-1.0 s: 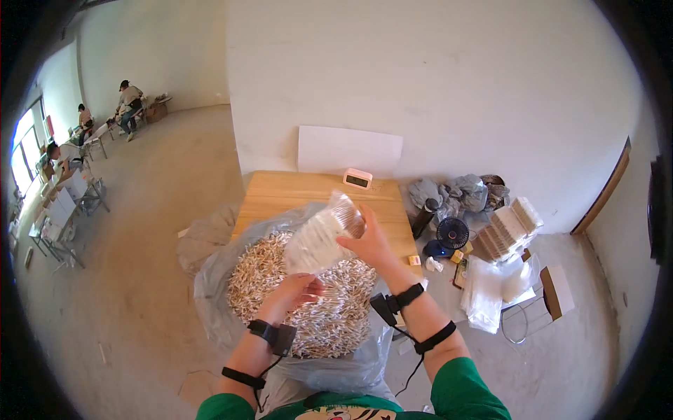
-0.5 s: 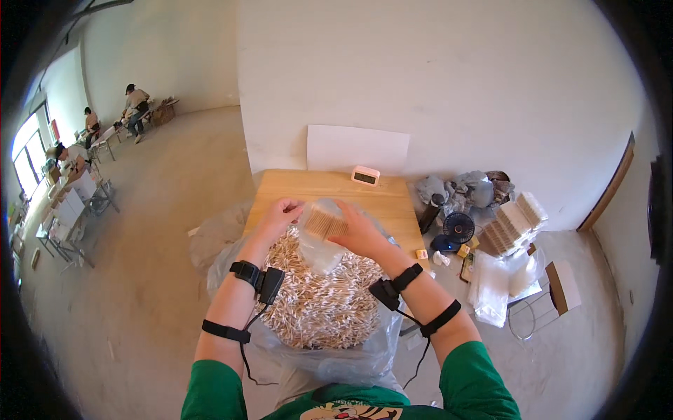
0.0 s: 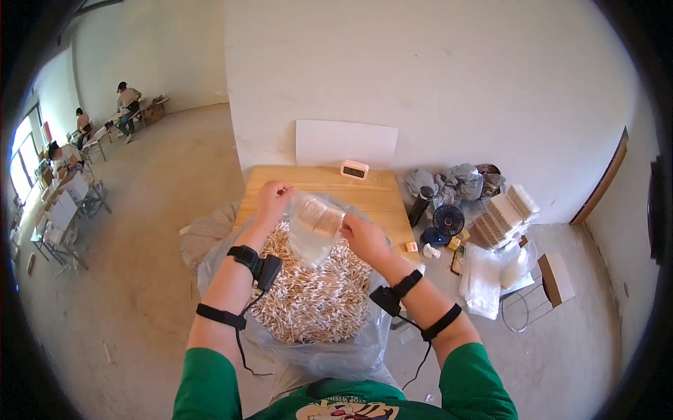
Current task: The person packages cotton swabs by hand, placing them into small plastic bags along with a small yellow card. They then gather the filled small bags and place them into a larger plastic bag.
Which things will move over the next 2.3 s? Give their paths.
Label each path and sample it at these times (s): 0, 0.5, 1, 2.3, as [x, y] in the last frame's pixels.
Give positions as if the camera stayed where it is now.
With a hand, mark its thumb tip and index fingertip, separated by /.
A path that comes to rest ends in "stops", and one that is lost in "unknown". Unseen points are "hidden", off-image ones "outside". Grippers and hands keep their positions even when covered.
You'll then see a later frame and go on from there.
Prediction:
clear plastic bag: [314, 227] [316, 205] [309, 192] [327, 225]
bunch of cotton swabs: [320, 216] [314, 191] [311, 224] hidden
left hand: [293, 190]/[289, 190] [280, 158]/[277, 158] [271, 138]/[268, 142] [338, 180]/[330, 179]
right hand: [341, 231]/[349, 226] [353, 166]/[357, 166] [351, 147]/[355, 146] [348, 184]/[352, 183]

